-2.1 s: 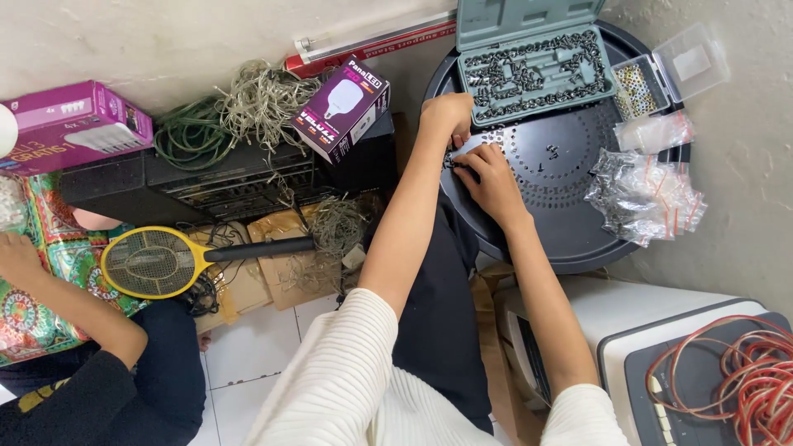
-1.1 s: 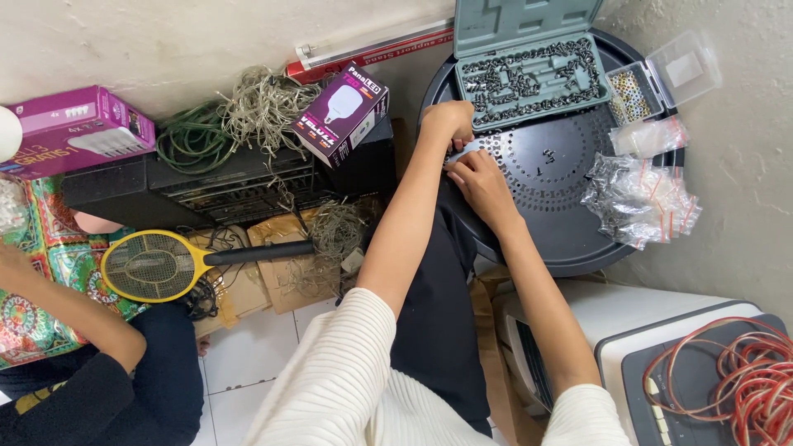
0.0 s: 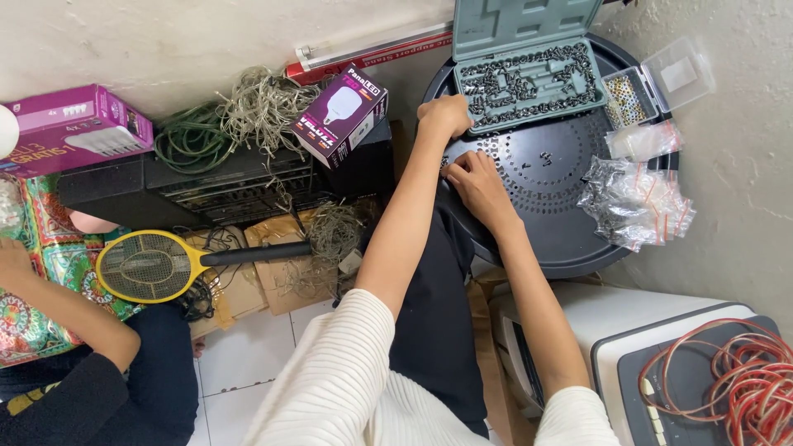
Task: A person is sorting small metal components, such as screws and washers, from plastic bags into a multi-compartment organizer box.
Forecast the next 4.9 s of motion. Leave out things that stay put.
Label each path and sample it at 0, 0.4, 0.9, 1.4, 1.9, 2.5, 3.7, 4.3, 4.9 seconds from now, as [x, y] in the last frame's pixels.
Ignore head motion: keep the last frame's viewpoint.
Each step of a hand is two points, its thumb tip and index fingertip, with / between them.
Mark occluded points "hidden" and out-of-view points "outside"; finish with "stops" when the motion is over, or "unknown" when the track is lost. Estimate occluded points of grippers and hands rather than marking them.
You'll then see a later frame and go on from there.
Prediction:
left hand: [471, 118]/[456, 126] [464, 81]/[464, 75] [529, 126]/[526, 125] [527, 145]/[527, 144] [510, 143]/[504, 145] [459, 135]/[449, 142] [468, 143]/[461, 144] [513, 158]/[509, 163] [470, 149]/[472, 159]
right hand: [447, 173]/[449, 174] [462, 173]/[457, 166] [548, 157]/[546, 158] [564, 159]/[565, 158] [543, 162]/[545, 162] [444, 179]/[446, 171] [462, 159]/[463, 158] [545, 161]/[543, 159] [538, 157]/[534, 154]

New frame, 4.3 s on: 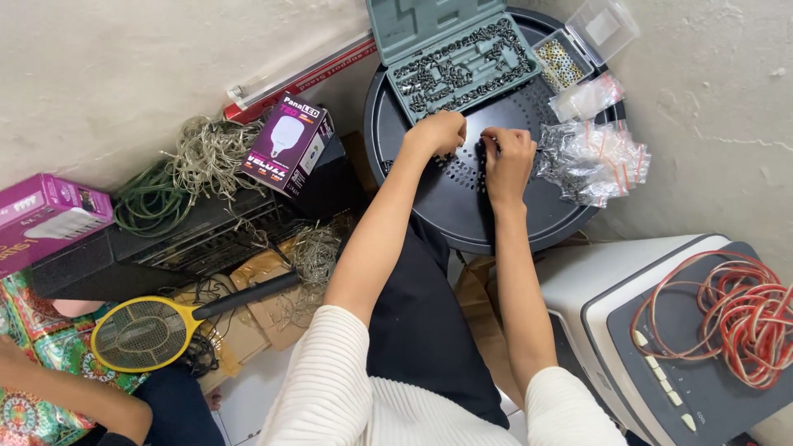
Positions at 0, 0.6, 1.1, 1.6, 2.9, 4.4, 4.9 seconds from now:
left hand: [459, 140]/[457, 146] [416, 144]/[420, 152] [395, 139]/[397, 130] [392, 134]/[398, 133] [434, 124]/[428, 136] [539, 121]/[563, 98] [530, 128]/[555, 105]
right hand: [487, 136]/[484, 136] [477, 135]/[473, 134] [393, 171]/[380, 163] [393, 168]/[390, 166] [438, 147]/[436, 148] [575, 113]/[582, 106] [575, 103]/[578, 107]

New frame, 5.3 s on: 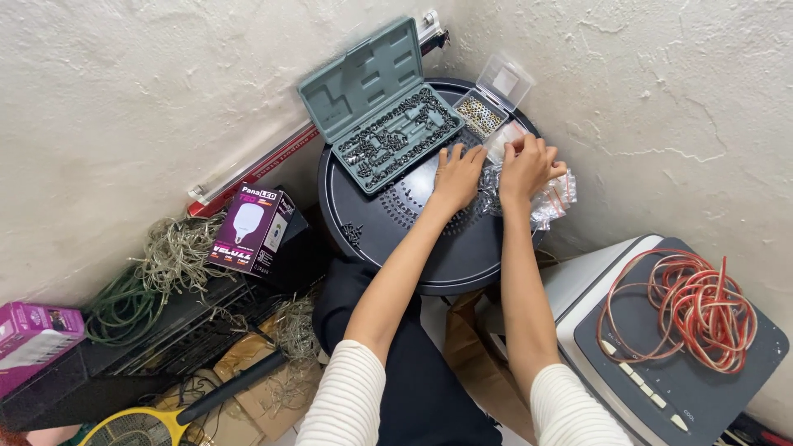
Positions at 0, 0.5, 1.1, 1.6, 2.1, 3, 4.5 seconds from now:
small clear zip bag: [504, 144] [476, 163] [446, 166] [422, 193] [425, 188] [421, 191] [437, 189]
left hand: [467, 178]/[483, 150] [471, 143]/[472, 147] [435, 157]/[437, 157] [423, 176]/[421, 175] [419, 169]/[424, 169] [427, 173]/[426, 172] [436, 168]/[432, 163]
right hand: [507, 146]/[515, 148] [470, 162]/[471, 163] [449, 176]/[456, 163] [433, 177]/[430, 172] [432, 175]/[431, 172] [432, 175]/[431, 172] [442, 175]/[445, 156]

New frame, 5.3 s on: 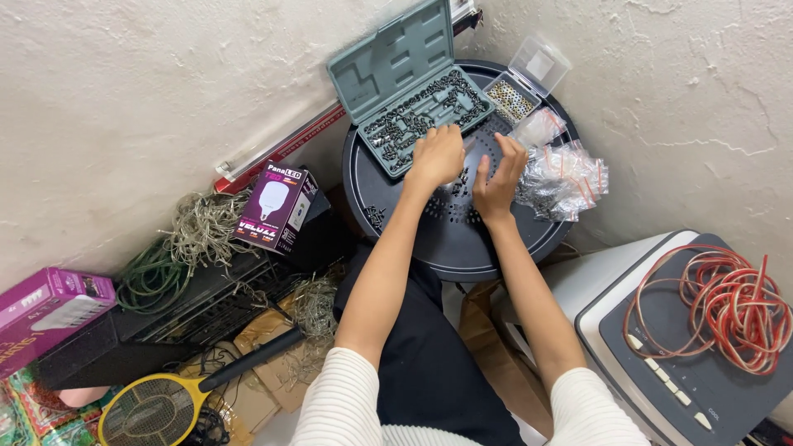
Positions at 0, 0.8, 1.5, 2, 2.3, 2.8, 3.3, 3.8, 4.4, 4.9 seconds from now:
small clear zip bag: [462, 161] [481, 149] [476, 138] [476, 135] [475, 131] [488, 136] [485, 132] [474, 134] [472, 141] [452, 118]
left hand: [457, 150]/[452, 143] [467, 163]/[470, 156] [468, 160]/[469, 148] [475, 151]/[470, 162] [484, 151]/[473, 156] [483, 143]/[476, 145] [465, 136]/[456, 127] [460, 143]/[456, 107] [476, 157]/[477, 137] [442, 93]/[469, 89]
right hand: [487, 153]/[493, 129] [484, 150]/[477, 169] [473, 152]/[466, 168] [484, 151]/[480, 160] [486, 149]/[492, 147] [474, 153]/[469, 158] [495, 140]/[480, 142] [482, 144]/[477, 145] [478, 148]/[467, 148] [441, 182]/[436, 171]

